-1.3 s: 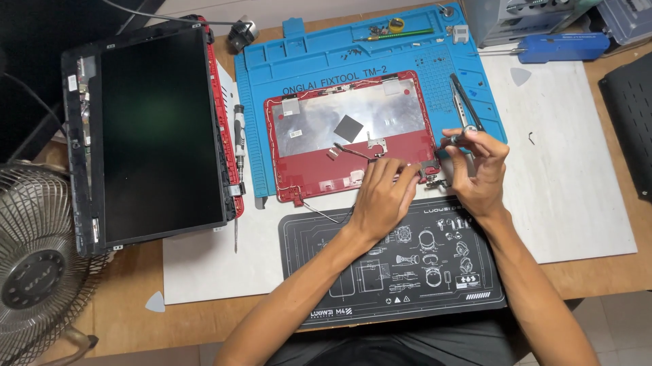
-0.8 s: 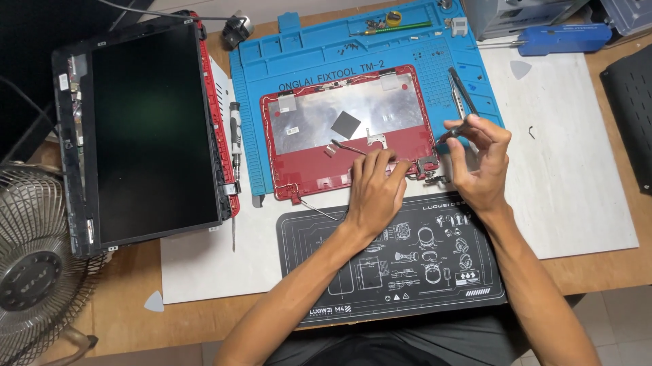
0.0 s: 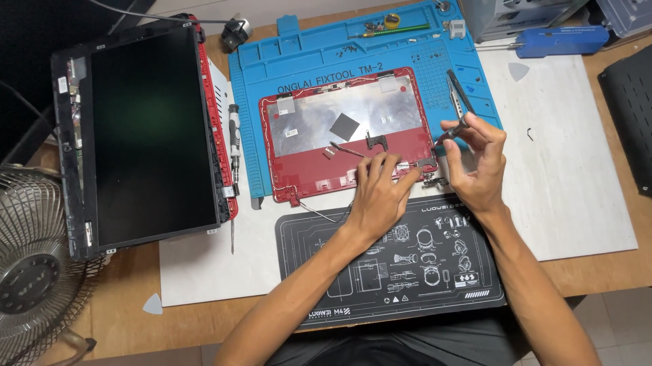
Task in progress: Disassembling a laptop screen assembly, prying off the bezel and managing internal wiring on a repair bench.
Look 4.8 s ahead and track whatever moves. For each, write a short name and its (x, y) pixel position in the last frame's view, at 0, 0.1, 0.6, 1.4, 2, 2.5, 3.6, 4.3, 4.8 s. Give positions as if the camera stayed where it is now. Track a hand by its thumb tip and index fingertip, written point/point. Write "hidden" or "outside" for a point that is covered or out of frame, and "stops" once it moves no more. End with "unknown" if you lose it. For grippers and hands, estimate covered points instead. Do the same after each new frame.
silver precision screwdriver: (450, 133) (450, 135) (447, 133) (438, 141) (447, 139) (448, 138) (447, 138) (456, 134) (477, 100)
left hand: (403, 181)/(417, 176) (404, 181)/(416, 175) (406, 182)/(416, 174) (405, 184)/(416, 175) (404, 184)/(417, 173) (404, 184)/(416, 173) (404, 184)/(416, 173) (396, 179)/(408, 166) (396, 180)/(401, 157)
right hand: (444, 140)/(466, 117) (441, 140)/(467, 119) (446, 137)/(462, 115) (440, 144)/(452, 130) (438, 142)/(471, 126) (439, 142)/(471, 124) (437, 145)/(463, 125) (442, 137)/(452, 129) (463, 98)/(473, 89)

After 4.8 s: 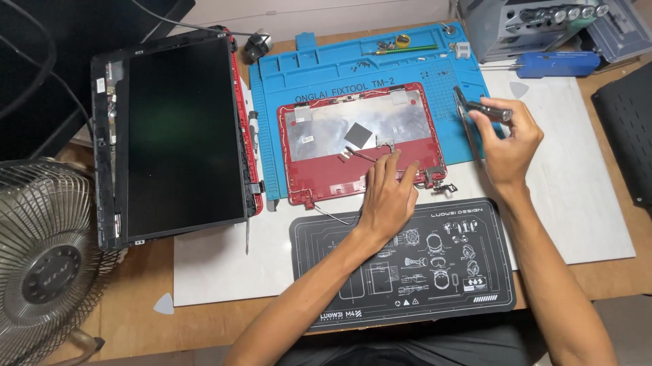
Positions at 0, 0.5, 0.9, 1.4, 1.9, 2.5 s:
silver precision screwdriver: (487, 111) (475, 80) (477, 115) (446, 165) stops
left hand: (408, 186)/(414, 163) (408, 185)/(413, 163) (409, 176)/(412, 159) (411, 170)/(410, 158) (409, 168)/(405, 166) (409, 168)/(401, 171)
right hand: (474, 110)/(484, 101) (466, 80)/(474, 73) (471, 115)/(476, 108) (440, 169)/(442, 160) (443, 167)/(445, 159) (446, 166)/(448, 159)

